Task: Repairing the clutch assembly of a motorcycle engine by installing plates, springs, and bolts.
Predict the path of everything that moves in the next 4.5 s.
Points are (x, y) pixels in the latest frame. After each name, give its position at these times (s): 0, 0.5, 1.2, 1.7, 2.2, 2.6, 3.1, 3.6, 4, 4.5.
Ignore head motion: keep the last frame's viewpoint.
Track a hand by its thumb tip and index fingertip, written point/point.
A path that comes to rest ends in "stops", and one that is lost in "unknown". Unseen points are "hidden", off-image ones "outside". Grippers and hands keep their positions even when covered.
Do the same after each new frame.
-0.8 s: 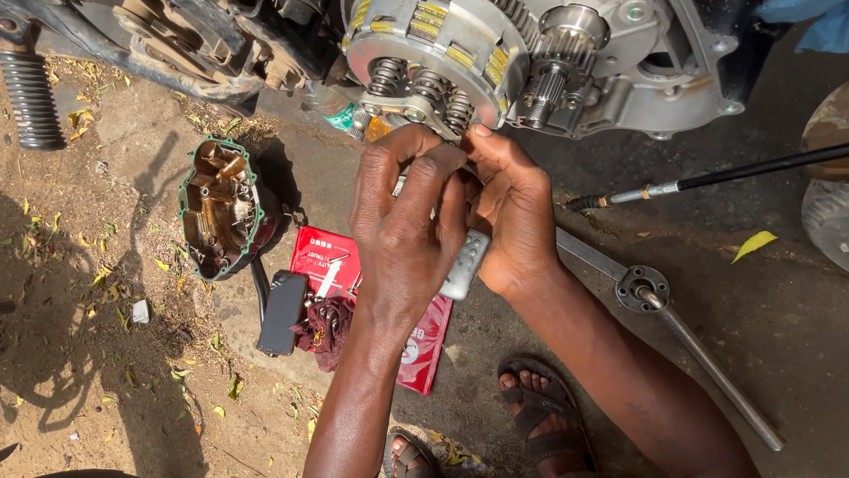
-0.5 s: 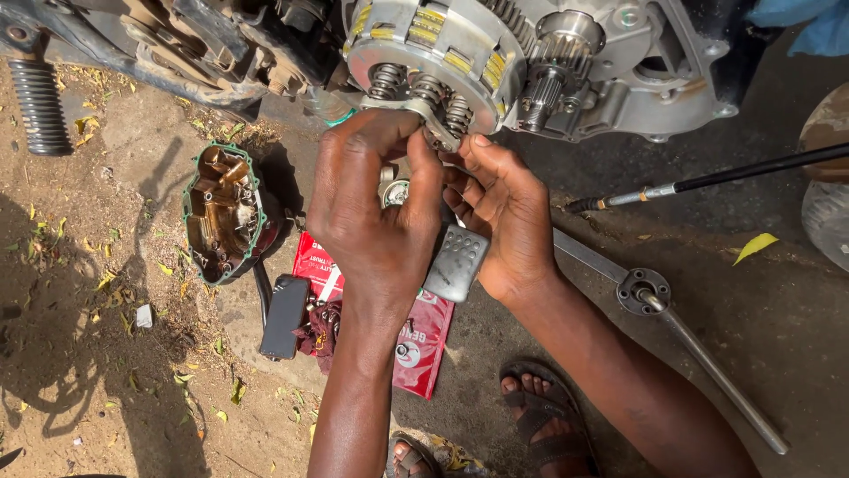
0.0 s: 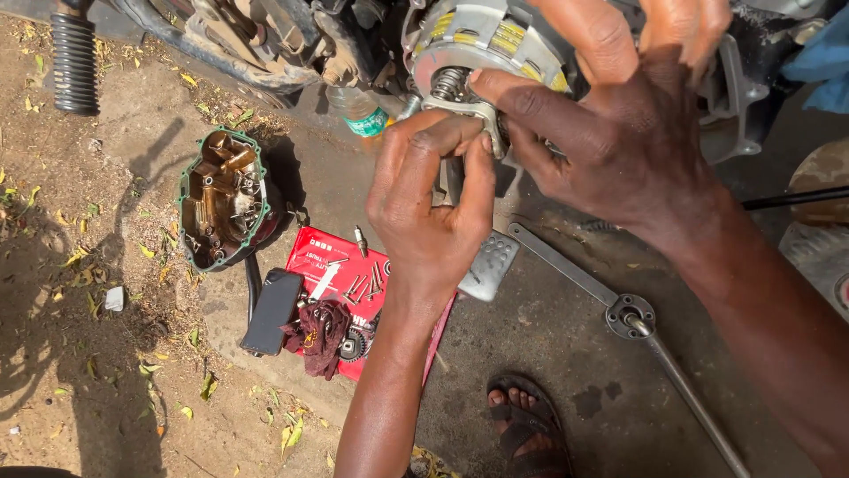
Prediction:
silver clutch spring bolt: (487, 142) (477, 123) (475, 122) (473, 122) (476, 142) stops
left hand: (477, 136)/(475, 121) (474, 141)/(461, 124) (487, 136)/(470, 121) (482, 141)/(460, 122) (433, 133)/(406, 108) (434, 145)/(393, 108) (473, 133)/(441, 112) (465, 154)/(433, 116) (450, 152)/(426, 130) (447, 147)/(430, 131)
right hand: (518, 104)/(499, 79) (532, 109)/(490, 94) (535, 101)/(503, 87) (529, 112)/(502, 96) (523, 147)/(507, 87) (498, 102)/(461, 53) (506, 107)/(453, 82) (515, 107)/(473, 79) (528, 107)/(453, 85) (497, 102)/(436, 88)

